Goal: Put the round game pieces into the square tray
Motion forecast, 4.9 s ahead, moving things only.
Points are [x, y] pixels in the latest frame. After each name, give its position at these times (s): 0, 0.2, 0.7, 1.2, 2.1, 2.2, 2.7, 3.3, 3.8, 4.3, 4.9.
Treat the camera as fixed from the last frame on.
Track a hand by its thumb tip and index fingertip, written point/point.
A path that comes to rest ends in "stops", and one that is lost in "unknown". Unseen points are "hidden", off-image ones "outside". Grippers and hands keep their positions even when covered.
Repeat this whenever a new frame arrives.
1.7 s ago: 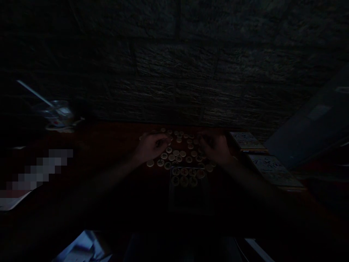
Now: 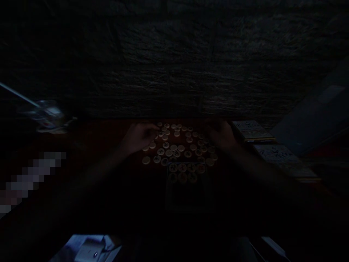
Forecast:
left hand: [158, 132]/[161, 130] [165, 139]/[171, 136] [163, 139]/[168, 138] [161, 138]/[167, 136] [144, 125]/[150, 125] [152, 126]/[156, 124] [166, 129]/[167, 133] [160, 132]/[164, 130] [154, 122]/[159, 118] [142, 120]/[148, 115] [170, 156]/[170, 156]
right hand: [205, 125]/[202, 123] [200, 132]/[194, 131] [202, 129]/[196, 129] [215, 120]/[208, 123] [197, 137]/[190, 136] [197, 135]/[190, 135] [199, 124]/[196, 134] [220, 107]/[208, 122] [201, 133]/[197, 137] [174, 149]/[170, 151] [184, 144]/[181, 145]

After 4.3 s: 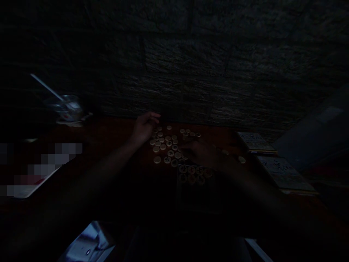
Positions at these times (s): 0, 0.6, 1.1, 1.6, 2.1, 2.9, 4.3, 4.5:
round wooden game piece with red character: [178, 155] [177, 156] [177, 156] [177, 139] [189, 142] [195, 146] stops
left hand: [155, 122]/[161, 118] [178, 158]/[178, 158] [175, 159]/[180, 158] [182, 142]/[184, 130] [195, 150]/[193, 145] [196, 152]/[195, 144] stops
right hand: [182, 152]/[178, 154] [192, 148]/[189, 150] [193, 155]/[189, 157] [197, 141]/[193, 142] [192, 145]/[188, 143] [193, 147]/[194, 149] [196, 145]/[193, 147] [196, 146]/[193, 144]

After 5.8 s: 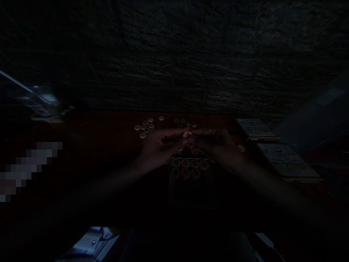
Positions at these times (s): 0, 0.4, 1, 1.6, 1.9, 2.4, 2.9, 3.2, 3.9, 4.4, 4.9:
left hand: [190, 142]/[191, 128] [189, 140]/[190, 133] [190, 137]/[190, 134] [194, 150]/[194, 136] [193, 147]/[193, 133] [188, 135]/[189, 128] [190, 136]/[190, 130] [190, 137]/[190, 132] [189, 140]/[191, 138] [191, 140]/[193, 140] [189, 139]/[192, 142]
right hand: [188, 139]/[184, 135] [187, 140]/[186, 139] [187, 139]/[186, 141] [185, 145]/[189, 142] [186, 144]/[187, 138] [190, 135]/[188, 131] [188, 144]/[186, 131] [189, 145]/[187, 134] [190, 147]/[187, 135] stops

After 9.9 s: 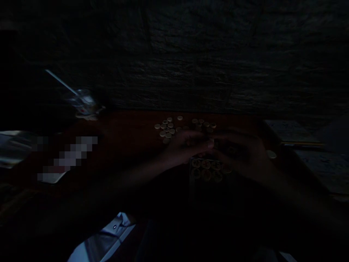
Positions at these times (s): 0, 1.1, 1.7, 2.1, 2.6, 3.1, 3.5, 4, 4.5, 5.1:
left hand: [216, 144]/[213, 148] [215, 142]/[213, 146] [215, 145]/[212, 147] [214, 143]/[211, 147] [213, 142]/[212, 147] [214, 143]/[213, 145] [215, 142]/[214, 146] [213, 142]/[213, 142] [213, 142]/[210, 137] [215, 146]/[212, 136]
right hand: [212, 152]/[208, 139] [210, 152]/[207, 138] [210, 151]/[207, 138] [210, 151]/[208, 138] [209, 152]/[207, 138] [210, 152]/[207, 138] [210, 152]/[207, 138] [211, 153]/[207, 138] [212, 148]/[207, 135] [211, 142]/[209, 139]

